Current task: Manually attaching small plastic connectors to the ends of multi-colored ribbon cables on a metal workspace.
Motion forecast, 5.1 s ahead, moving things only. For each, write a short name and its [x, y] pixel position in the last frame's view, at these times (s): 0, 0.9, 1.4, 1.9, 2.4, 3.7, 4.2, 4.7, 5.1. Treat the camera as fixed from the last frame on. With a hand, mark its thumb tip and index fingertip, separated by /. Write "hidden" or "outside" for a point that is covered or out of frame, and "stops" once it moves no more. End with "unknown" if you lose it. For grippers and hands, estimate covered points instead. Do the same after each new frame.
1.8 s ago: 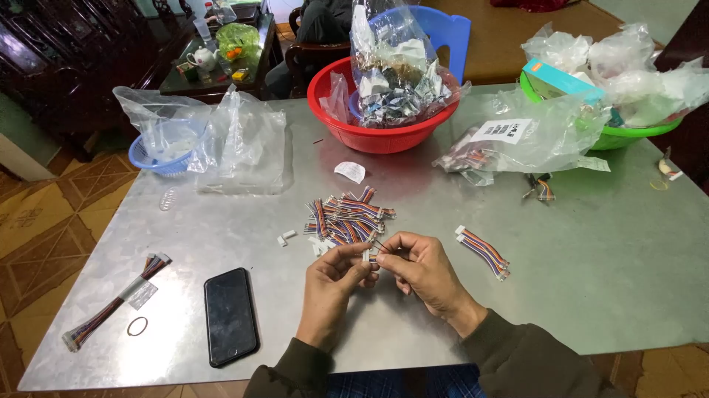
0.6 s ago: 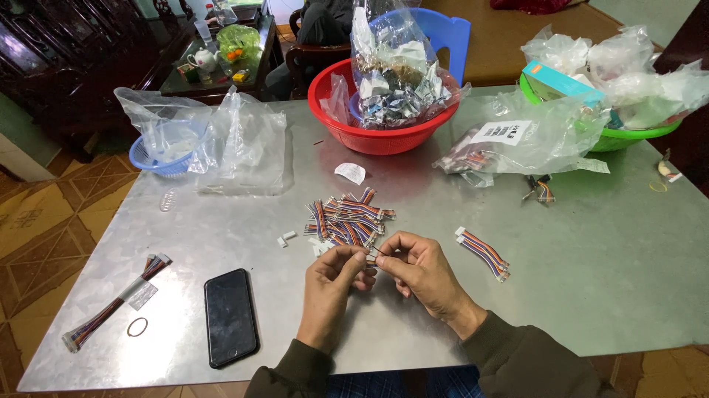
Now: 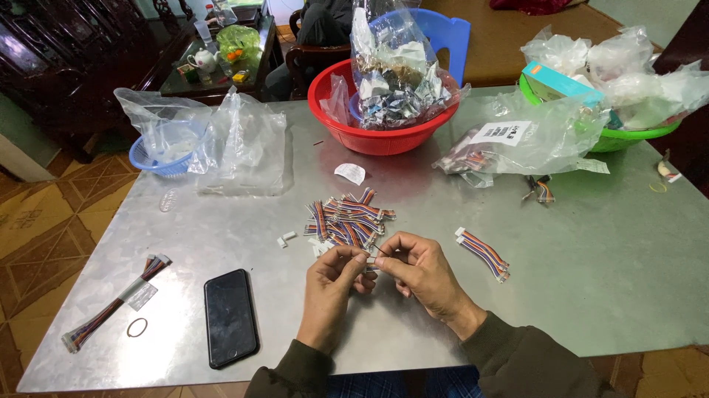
multi-colored ribbon cable: [378, 262] [391, 267] [378, 262] stops
right hand: [376, 259]/[380, 264] [393, 237]/[382, 260] [376, 260]/[377, 265] [375, 259]/[378, 264] [377, 258]/[382, 263] [384, 258]/[386, 262] [379, 255]/[382, 261] stops

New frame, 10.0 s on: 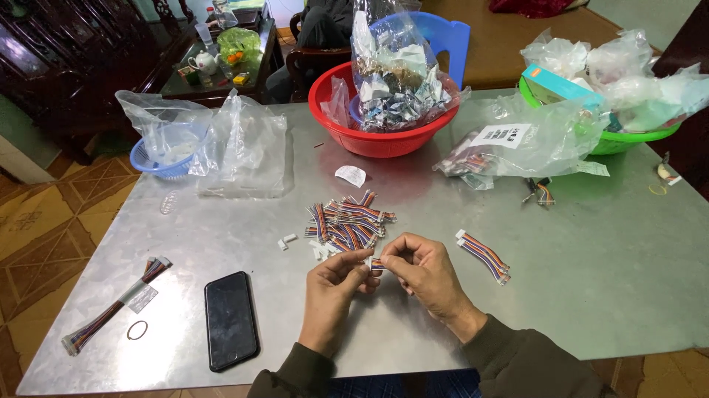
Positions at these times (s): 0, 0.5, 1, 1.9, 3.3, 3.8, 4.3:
multi-colored ribbon cable: [378, 265] [377, 267] [376, 267] [373, 261] hidden [481, 254] [481, 254]
small white plastic connector: [368, 262] [369, 263] [367, 261] [366, 255] hidden [461, 232] [461, 232]
multi-colored ribbon cable: hidden hidden hidden hidden [343, 257] [344, 254] [380, 239]
left hand: [367, 267]/[372, 253] [367, 268]/[371, 254] [366, 267]/[370, 254] [360, 260]/[367, 253] [318, 251]/[317, 237] [297, 250]/[301, 239] [342, 255]/[339, 242]
right hand: [382, 257]/[384, 266] [380, 259]/[384, 267] [378, 259]/[382, 270] [376, 260]/[382, 271] [424, 248]/[427, 247] [352, 268]/[357, 259] [381, 261]/[386, 262]

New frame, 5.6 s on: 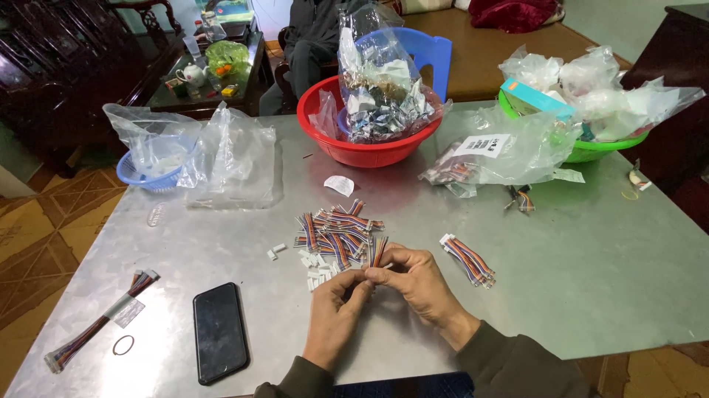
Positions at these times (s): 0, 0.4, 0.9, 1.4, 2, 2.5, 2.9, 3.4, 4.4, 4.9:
multi-colored ribbon cable: [377, 256] [382, 258] [381, 256] [385, 266] [386, 265] [383, 267] [388, 268] [387, 269] [367, 263] [368, 264]
left hand: [371, 282]/[379, 282] [375, 281]/[382, 284] [372, 278]/[380, 290] [387, 290]/[385, 300] [388, 289]/[383, 302] [387, 288]/[376, 307] [390, 293]/[385, 302] [388, 292]/[392, 295] [372, 276]/[369, 286] [372, 276]/[367, 286]
right hand: [365, 273]/[372, 277] [368, 267]/[378, 277] [368, 267]/[380, 279] [376, 262]/[401, 274] [377, 260]/[393, 272] [373, 264]/[397, 276] [380, 258]/[396, 270] [380, 258]/[398, 270] [372, 277]/[373, 274] [375, 272]/[376, 275]

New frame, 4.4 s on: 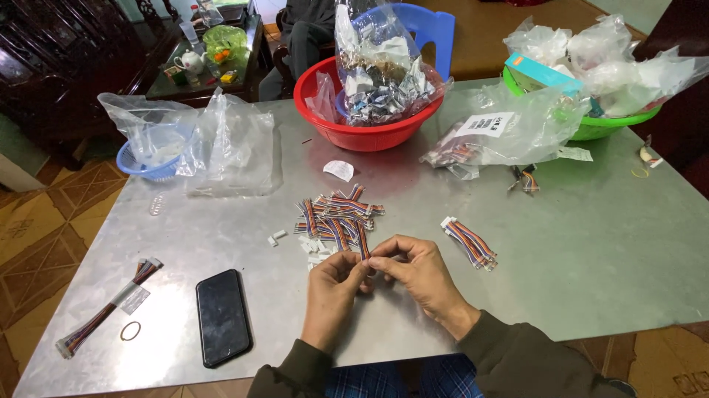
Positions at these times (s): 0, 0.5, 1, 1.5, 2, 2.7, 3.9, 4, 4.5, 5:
multi-colored ribbon cable: [363, 248] [364, 248] [368, 248] [369, 249] [371, 249] [374, 249] [387, 257] [389, 253] [398, 248] [400, 249]
left hand: [369, 261]/[367, 270] [369, 261]/[365, 271] [370, 262]/[370, 271] [371, 265]/[370, 275] [370, 261]/[370, 268] [371, 262]/[374, 268] [380, 271]/[386, 278] [365, 258]/[372, 265] [349, 292]/[334, 272] [367, 258]/[362, 259]
right hand: [370, 262]/[371, 259] [373, 256]/[373, 260] [371, 257]/[373, 262] [372, 255]/[372, 261] [373, 253]/[374, 260] [372, 255]/[373, 259] [373, 253]/[380, 258] [379, 248]/[375, 253] [383, 243]/[390, 247] [384, 249]/[390, 249]

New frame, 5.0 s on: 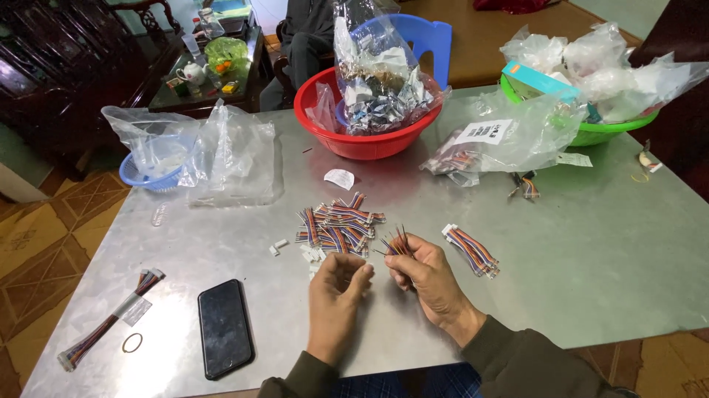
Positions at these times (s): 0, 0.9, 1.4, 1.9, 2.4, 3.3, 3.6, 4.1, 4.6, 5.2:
multi-colored ribbon cable: [402, 258] [400, 259] [397, 260] [397, 263] [397, 263] [396, 261] [395, 261] [395, 261] [394, 263] [387, 264]
left hand: [369, 267]/[364, 268] [370, 267]/[371, 268] [359, 264]/[359, 258] [364, 268]/[364, 252] [364, 268]/[364, 250] [365, 268]/[364, 249] [364, 268]/[364, 249] [365, 269]/[365, 250] [365, 269]/[364, 252] [365, 270]/[361, 257]
right hand: [386, 258]/[392, 258] [377, 267]/[382, 265] [378, 268]/[376, 263] [378, 269]/[377, 267] [378, 270]/[376, 268] [376, 265]/[376, 267] stops

